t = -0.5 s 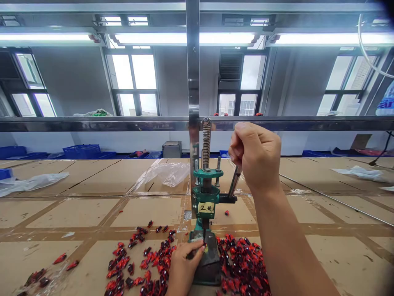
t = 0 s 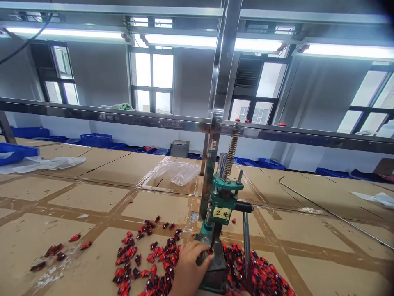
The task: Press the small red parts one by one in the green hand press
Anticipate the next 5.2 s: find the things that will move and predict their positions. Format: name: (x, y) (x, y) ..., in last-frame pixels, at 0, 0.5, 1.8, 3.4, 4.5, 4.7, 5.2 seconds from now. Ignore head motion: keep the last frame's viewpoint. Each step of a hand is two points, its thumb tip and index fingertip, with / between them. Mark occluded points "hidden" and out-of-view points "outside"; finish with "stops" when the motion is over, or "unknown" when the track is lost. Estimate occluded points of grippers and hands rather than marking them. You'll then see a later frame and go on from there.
metal press lever: (247, 247) (275, 234) (280, 197) (283, 240) (284, 207) (285, 205) (281, 202)
left hand: (208, 254)/(210, 248) (209, 252)/(208, 248) (215, 251)/(206, 245) (210, 253)/(209, 254) (206, 252)/(209, 247) (210, 251)/(213, 249) (208, 246)/(210, 244)
right hand: outside (282, 248)/(282, 271) (279, 139)/(268, 166) (285, 242)/(274, 263) (281, 150)/(270, 177) stops

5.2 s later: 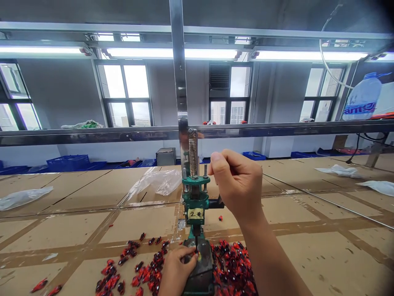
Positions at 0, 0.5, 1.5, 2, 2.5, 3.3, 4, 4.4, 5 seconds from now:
metal press lever: (220, 198) (220, 197) (220, 222) (220, 228) (226, 237) (214, 220) (220, 208) (229, 194) (225, 186)
left hand: (195, 254)/(197, 251) (194, 254)/(196, 252) (196, 260)/(197, 254) (194, 257)/(195, 258) (196, 257)/(198, 259) (200, 264)/(200, 266) (174, 280)/(176, 279) (196, 263)/(195, 258) (199, 257)/(198, 253)

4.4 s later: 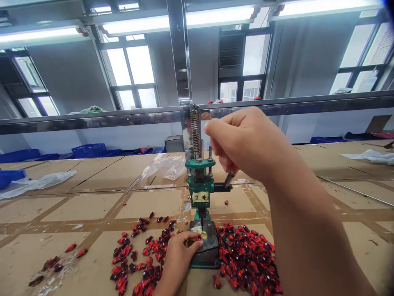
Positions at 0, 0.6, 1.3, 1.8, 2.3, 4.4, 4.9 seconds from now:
metal press lever: (230, 178) (226, 168) (220, 174) (215, 178) (221, 180) hidden (225, 174)
left hand: (199, 242)/(199, 236) (202, 237)/(201, 233) (202, 240)/(203, 233) (211, 250)/(209, 245) (180, 246)/(183, 244) (200, 235)/(199, 234) (182, 234)/(184, 232)
right hand: (210, 131)/(222, 154) (209, 122)/(220, 143) unknown

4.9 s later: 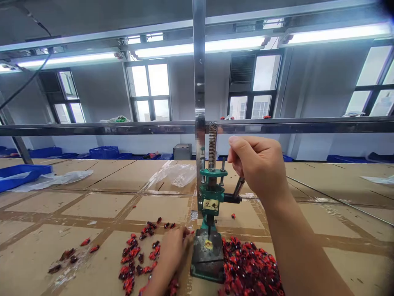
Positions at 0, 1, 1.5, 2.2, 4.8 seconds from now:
small red and black part: hidden (196, 232) (207, 242) (207, 241) hidden
left hand: (190, 243)/(191, 241) (196, 236)/(195, 231) (208, 243)/(202, 245) (210, 242)/(202, 247) (229, 272)/(231, 266)
right hand: (230, 140)/(233, 167) (233, 141)/(233, 169) (231, 143)/(235, 168) (230, 143)/(235, 168) (240, 150)/(242, 167)

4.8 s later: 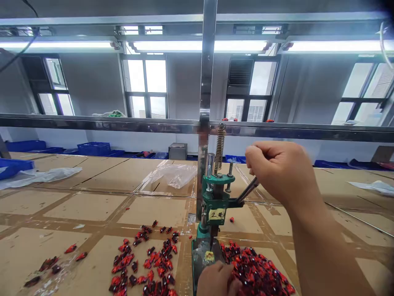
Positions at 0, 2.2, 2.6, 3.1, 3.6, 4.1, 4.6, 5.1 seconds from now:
metal press lever: (249, 189) hidden (261, 195) (262, 191) (269, 191) (269, 190) (264, 242) (270, 233)
left hand: (230, 280)/(231, 273) (209, 258)/(208, 259) (192, 259)/(197, 258) (178, 246)/(183, 238) (213, 256)/(210, 241) (211, 252)/(211, 246) (209, 256)/(208, 243) (208, 257)/(209, 259)

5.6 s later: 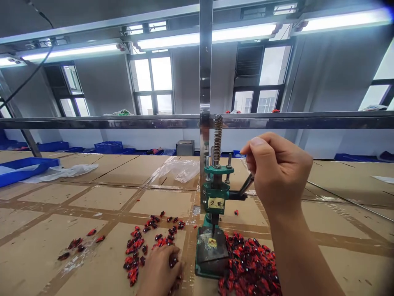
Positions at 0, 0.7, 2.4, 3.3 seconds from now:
metal press lever: (247, 183) (250, 179) (254, 236) (247, 182)
left hand: (179, 263)/(180, 255) (209, 241)/(209, 235) (209, 243)/(211, 244) (189, 272)/(194, 264)
right hand: (255, 141)/(244, 158) (260, 141)/(244, 155) (257, 260)/(246, 270) (256, 134)/(243, 156)

